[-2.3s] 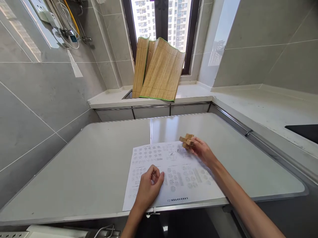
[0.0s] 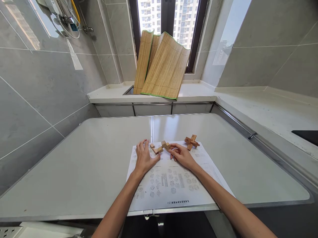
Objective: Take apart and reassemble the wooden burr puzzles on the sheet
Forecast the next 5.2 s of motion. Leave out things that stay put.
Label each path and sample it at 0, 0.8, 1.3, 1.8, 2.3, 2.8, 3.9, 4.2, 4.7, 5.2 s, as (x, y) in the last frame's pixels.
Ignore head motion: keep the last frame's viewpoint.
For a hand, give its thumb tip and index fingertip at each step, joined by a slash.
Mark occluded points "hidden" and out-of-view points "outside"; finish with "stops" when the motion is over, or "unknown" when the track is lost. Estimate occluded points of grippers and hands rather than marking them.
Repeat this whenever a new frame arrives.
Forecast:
light wooden burr puzzle: (160, 148) (152, 147) (153, 150) (156, 152) (156, 155) (157, 155) (139, 150) stops
left hand: (159, 154)/(153, 142) (151, 146)/(149, 149) (152, 153)/(149, 153) (161, 157)/(157, 146) (161, 158)/(159, 149) (164, 161)/(160, 149) (157, 152)/(158, 149) (164, 159)/(166, 159) stops
right hand: (168, 150)/(167, 148) (167, 152)/(167, 150) (170, 152)/(172, 153) (165, 157)/(168, 155) (165, 157)/(167, 156) (165, 157)/(165, 157) stops

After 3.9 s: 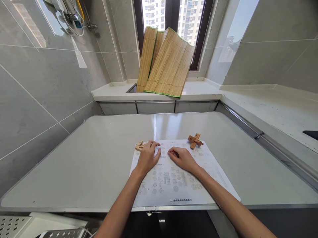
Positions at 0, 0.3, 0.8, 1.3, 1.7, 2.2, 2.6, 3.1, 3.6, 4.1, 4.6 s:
brown slotted puzzle piece: (195, 141) (195, 141) (195, 141) (195, 141) (195, 141) (195, 141) (198, 139) (187, 136) (173, 145) (167, 147) (167, 148)
brown notched puzzle piece: (195, 141) (195, 141) (195, 141) (195, 141) (195, 141) (195, 141) (198, 139) (187, 136) (172, 147) (167, 150) (165, 149)
brown slotted puzzle piece: (195, 141) (195, 141) (195, 141) (195, 141) (195, 141) (195, 141) (198, 139) (187, 136) (173, 145) (167, 149) (167, 148)
left hand: (160, 150)/(161, 147) (166, 156)/(168, 157) (166, 156)/(167, 156) (166, 156)/(167, 156) (166, 156)/(167, 156) (166, 156)/(167, 156) (166, 156)/(167, 156) (166, 156)/(168, 156) (171, 156)/(172, 144) (171, 159)/(171, 142) (174, 161)/(167, 139)
right hand: (169, 153)/(169, 156) (169, 153)/(169, 156) (169, 154)/(169, 156) (169, 154)/(169, 156) (169, 152)/(169, 155) (189, 134)/(183, 140) (193, 137)/(188, 137) (181, 138)/(179, 143) (167, 153)/(172, 163) (165, 157)/(166, 161) (174, 145)/(174, 152)

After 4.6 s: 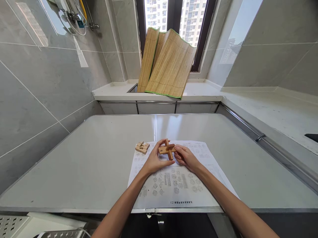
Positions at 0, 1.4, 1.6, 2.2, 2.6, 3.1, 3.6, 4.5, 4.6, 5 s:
left hand: (175, 163)/(169, 140) (174, 161)/(168, 143) (174, 161)/(167, 143) (174, 160)/(167, 144) (174, 161)/(167, 144) (174, 161)/(167, 144) (173, 162)/(167, 144) (167, 150)/(170, 149) stops
right hand: (175, 146)/(175, 153) (173, 148)/(171, 150) (173, 149)/(171, 149) (174, 148)/(172, 148) (174, 148)/(172, 149) (174, 148)/(172, 149) (173, 150)/(169, 151) stops

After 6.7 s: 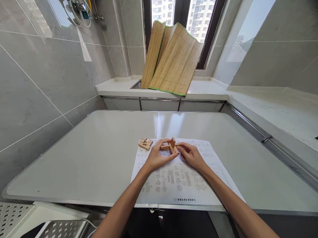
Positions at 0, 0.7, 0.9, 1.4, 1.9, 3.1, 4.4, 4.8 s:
brown slotted puzzle piece: (172, 148) (169, 142) (162, 138) (164, 146) (163, 146) hidden (155, 144) (155, 144)
brown notched puzzle piece: (167, 147) (166, 150) (169, 148) (175, 139) (174, 139) (170, 143) (176, 146) (173, 145)
brown slotted puzzle piece: (173, 144) (171, 148) (171, 148) (179, 139) (178, 139) (175, 143) (184, 146) (181, 146)
left hand: (176, 155)/(173, 141) (172, 149)/(166, 135) (166, 142)/(158, 132) (169, 153)/(162, 138) (167, 152)/(168, 145) (166, 144)/(168, 144) (170, 143)/(170, 153) (168, 141)/(169, 150)
right hand: (177, 147)/(173, 147) (176, 149)/(172, 151) (176, 147)/(173, 148) (184, 139)/(180, 142) (183, 140)/(179, 142) (180, 143)/(175, 144) (186, 142)/(182, 144) (184, 145)/(179, 144)

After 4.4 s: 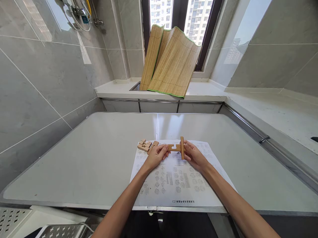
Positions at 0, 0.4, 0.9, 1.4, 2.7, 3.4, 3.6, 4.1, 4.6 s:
brown notched puzzle piece: (174, 147) (172, 147) (172, 145) (171, 148) (172, 167) (171, 165) (170, 162) (165, 155) (160, 153)
brown slotted puzzle piece: (182, 148) (179, 147) (181, 147) (182, 146) (175, 162) (175, 160) (175, 160) (168, 155) (162, 151)
left hand: (169, 145)/(169, 155) (166, 143)/(168, 152) (165, 142)/(167, 152) (164, 143)/(163, 153) (167, 152)/(165, 157) (172, 163)/(169, 152) (169, 159)/(169, 151) (171, 156)/(169, 148) (163, 151)/(163, 143)
right hand: (185, 144)/(181, 146) (182, 147)/(177, 145) (182, 146)/(180, 145) (182, 144)/(180, 141) (174, 155)/(170, 152) (175, 156)/(172, 151) (175, 156)/(172, 151) (176, 155)/(169, 150) (175, 157)/(170, 149)

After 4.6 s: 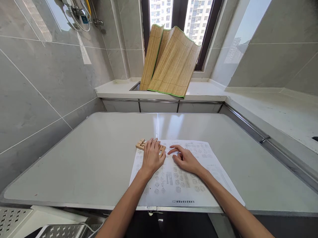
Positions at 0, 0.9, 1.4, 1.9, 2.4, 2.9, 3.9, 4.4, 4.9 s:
brown notched puzzle piece: (160, 153) (152, 150) stops
left hand: (163, 151)/(163, 143) (167, 158)/(173, 157) (169, 160)/(169, 164) (166, 160)/(167, 165) (166, 160)/(167, 165) (167, 160)/(168, 165) (145, 141)/(146, 138) (146, 141)/(146, 139) (143, 141)/(141, 138)
right hand: (175, 157)/(170, 149) (175, 155)/(171, 157) (177, 156)/(173, 159) (177, 157)/(177, 161) stops

